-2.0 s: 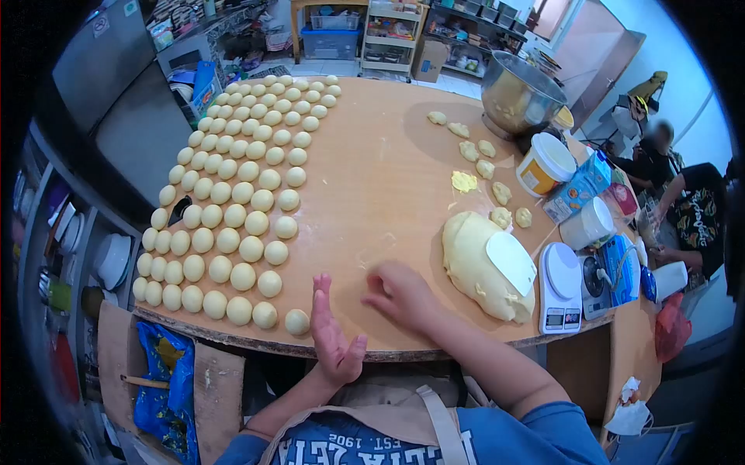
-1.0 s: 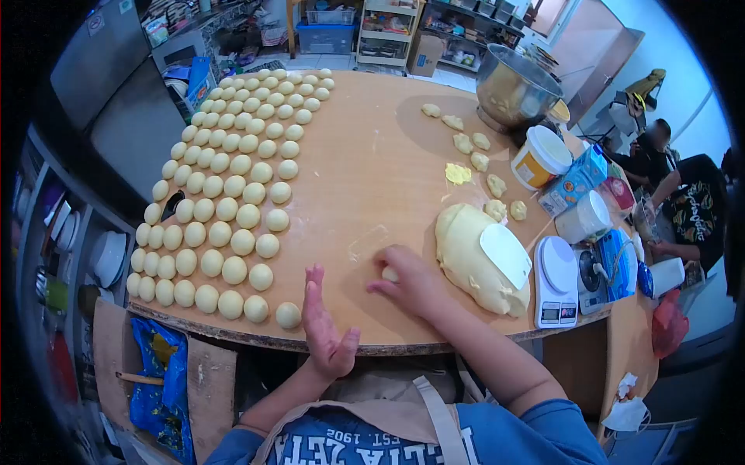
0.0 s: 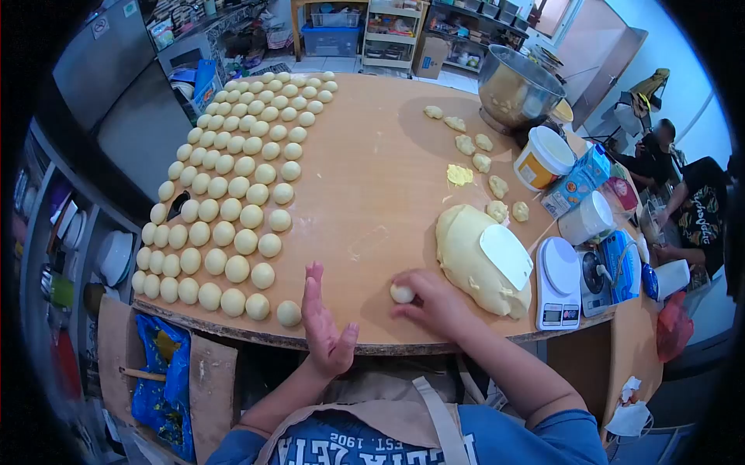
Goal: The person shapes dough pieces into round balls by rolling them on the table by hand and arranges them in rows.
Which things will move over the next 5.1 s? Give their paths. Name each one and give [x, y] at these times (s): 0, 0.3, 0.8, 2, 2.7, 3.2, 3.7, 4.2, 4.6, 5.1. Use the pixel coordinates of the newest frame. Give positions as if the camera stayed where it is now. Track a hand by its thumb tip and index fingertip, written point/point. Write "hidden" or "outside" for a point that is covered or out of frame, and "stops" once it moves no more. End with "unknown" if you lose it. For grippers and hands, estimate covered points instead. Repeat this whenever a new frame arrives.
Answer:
small dough ball: [403, 292] [395, 300] [401, 285] [455, 308] [467, 311] [469, 311] [473, 298] [476, 299] [477, 298] [323, 283]
right hand: [392, 314]/[397, 285] [381, 321]/[384, 287] [388, 306]/[391, 275] [463, 322]/[462, 308] [476, 321]/[480, 309] [476, 319]/[476, 316] [485, 312]/[483, 298] [483, 310]/[486, 302] [482, 310]/[488, 301] [479, 304]/[492, 292]

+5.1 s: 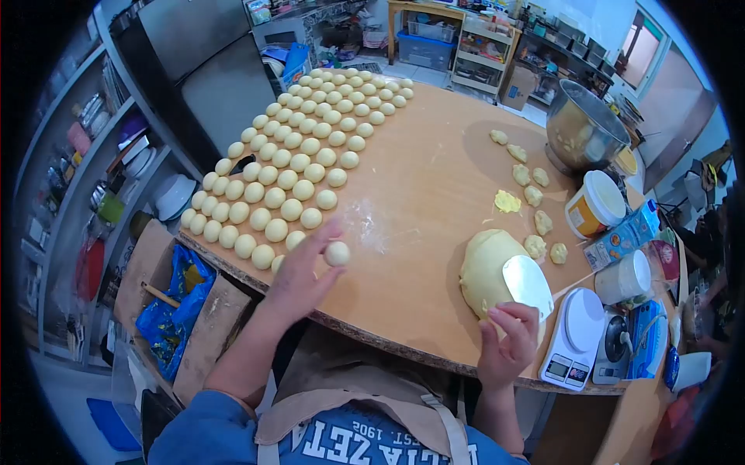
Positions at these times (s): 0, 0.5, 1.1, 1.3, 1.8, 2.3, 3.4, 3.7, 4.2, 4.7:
small dough ball: [336, 253] [319, 256] [318, 252] stops
small dough piece: [534, 246] [534, 246] [534, 246] [542, 248] [557, 231] [435, 217] [417, 216] stops
large dough mass: [498, 282] [498, 282] [498, 282] [498, 282] [498, 282] [506, 292] [503, 295] [541, 281] [521, 290] [521, 290]
white plastic dough scraper: [527, 287] [527, 287] [527, 287] [527, 287] [527, 287] [527, 287] [519, 293] [559, 296] [536, 281] [536, 281]
left hand: [347, 274]/[342, 224] [322, 268]/[319, 224] [522, 232]/[534, 207] [538, 254]/[543, 243] [559, 221]/[566, 219] [444, 227]/[443, 205] [494, 267]/[496, 255] [525, 262]/[546, 252] [517, 268]/[484, 214] [458, 321]/[454, 245]
right hand: [476, 323]/[489, 312] [444, 332]/[458, 321] [502, 357]/[537, 352] [506, 359]/[541, 356] [507, 352]/[537, 349] [515, 345]/[534, 337] [519, 294]/[526, 260] [556, 302]/[579, 250] [548, 278]/[596, 247] [530, 257]/[576, 205]

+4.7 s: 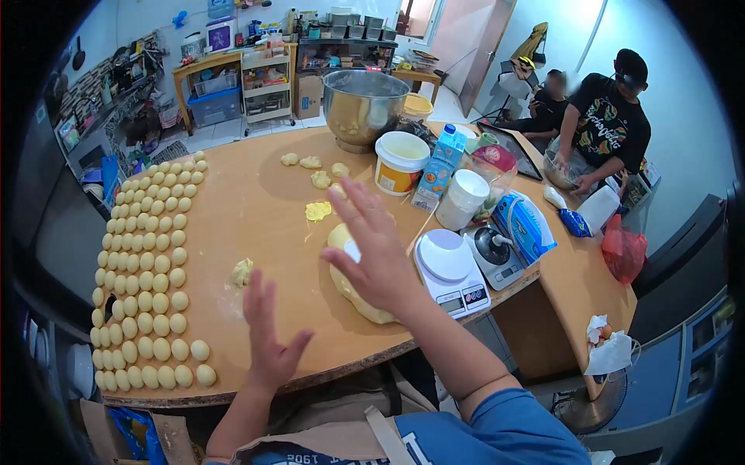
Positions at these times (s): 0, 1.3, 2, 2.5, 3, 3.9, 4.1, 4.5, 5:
small dough piece: [242, 273] hidden [262, 320] [267, 313] hidden hidden [272, 318] [270, 322] [236, 303]
left hand: [312, 334]/[267, 281] [256, 385]/[214, 362] [250, 383]/[203, 358] [248, 378]/[204, 351] [248, 378]/[203, 349] [248, 373]/[205, 341] [251, 372]/[212, 338] stops
right hand: [322, 254]/[335, 190] [238, 284]/[235, 266] [255, 326]/[254, 308] [260, 315]/[261, 304] [242, 320]/[242, 308] [240, 338]/[236, 329] [265, 312]/[263, 305] [265, 317]/[262, 310] [247, 317]/[249, 309]

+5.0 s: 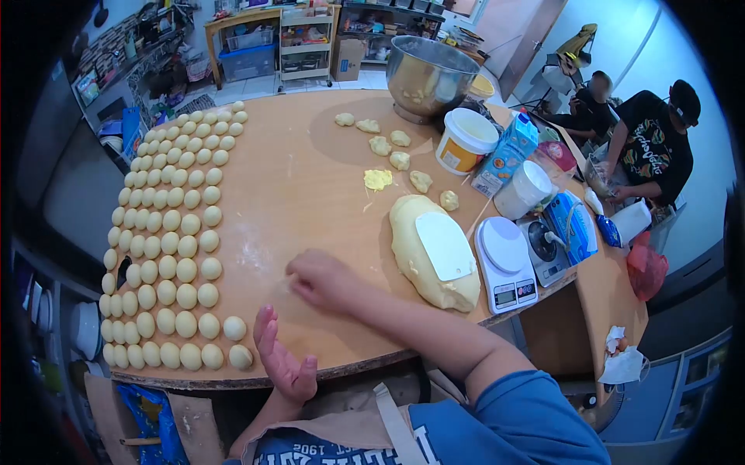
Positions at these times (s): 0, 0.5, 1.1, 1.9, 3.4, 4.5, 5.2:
small dough piece: [291, 280] [304, 284] [321, 290] [330, 297] hidden hidden [341, 307]
right hand: [297, 294]/[299, 285] [309, 328]/[310, 317] [307, 305]/[312, 292] [315, 307]/[312, 281] [312, 328]/[317, 317] [324, 337]/[326, 317] [332, 336]/[328, 304]

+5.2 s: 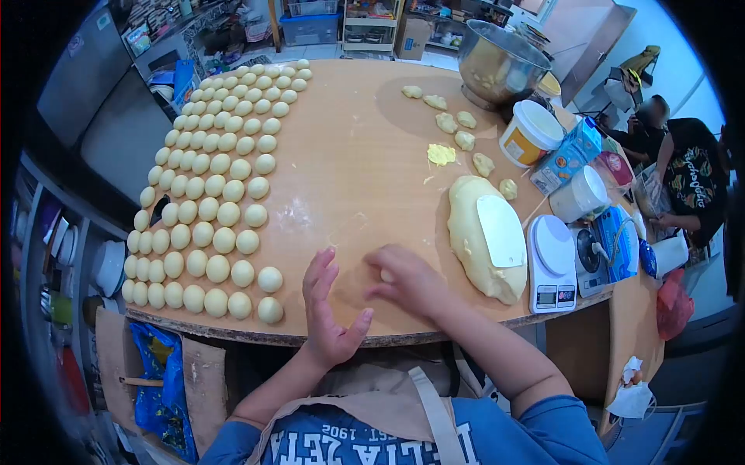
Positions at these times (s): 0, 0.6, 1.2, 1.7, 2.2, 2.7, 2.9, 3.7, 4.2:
small dough piece: [388, 274] [404, 293] [422, 316] [411, 317] [419, 309] [430, 323] [422, 310] stops
left hand: [367, 311]/[333, 262] [366, 308]/[331, 260] [355, 305]/[346, 260] [328, 281]/[406, 278] [359, 270]/[425, 276] [394, 293]/[421, 269] [376, 275]/[425, 269] [376, 280]/[420, 264] [378, 275]/[418, 264]
right hand: [372, 303]/[375, 269] [392, 312]/[390, 281] [410, 334]/[422, 295] [430, 330]/[427, 313] [428, 320]/[421, 303] [433, 327]/[429, 313] [428, 315]/[423, 303] [432, 313]/[422, 300] [435, 317]/[427, 306]

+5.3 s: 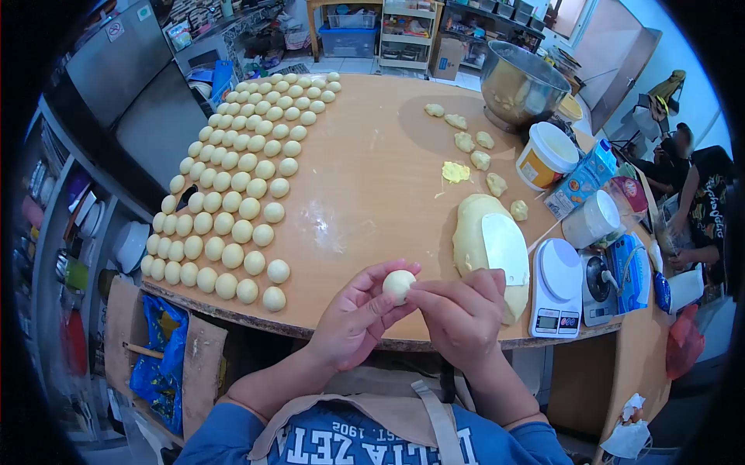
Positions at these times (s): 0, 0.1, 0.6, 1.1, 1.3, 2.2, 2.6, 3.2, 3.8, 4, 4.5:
small dough piece: [399, 286] [397, 290] [396, 292] [304, 238] [280, 234] [283, 241] stops
small dough piece: [519, 210] [519, 210] [519, 210] [519, 210] [519, 210] [519, 210] [522, 211] [529, 179] [386, 258] [380, 260] [364, 263]
left hand: [390, 291]/[402, 261] [390, 297]/[402, 262] [385, 300]/[403, 267] [317, 258]/[302, 208] [291, 248]/[284, 210] [432, 196]/[436, 163] [525, 210]/[523, 198] [538, 168]/[542, 162] [403, 307]/[401, 265] [400, 323]/[390, 262] [345, 331]/[318, 262]
right hand: [423, 303]/[417, 294] [422, 301]/[417, 295] [411, 298]/[414, 279] [427, 261]/[451, 232] [413, 272]/[434, 242] [403, 284]/[417, 255] [414, 291]/[438, 275] [423, 283]/[443, 274] [449, 199]/[448, 156] [432, 166]/[452, 142] [401, 158]/[429, 133]

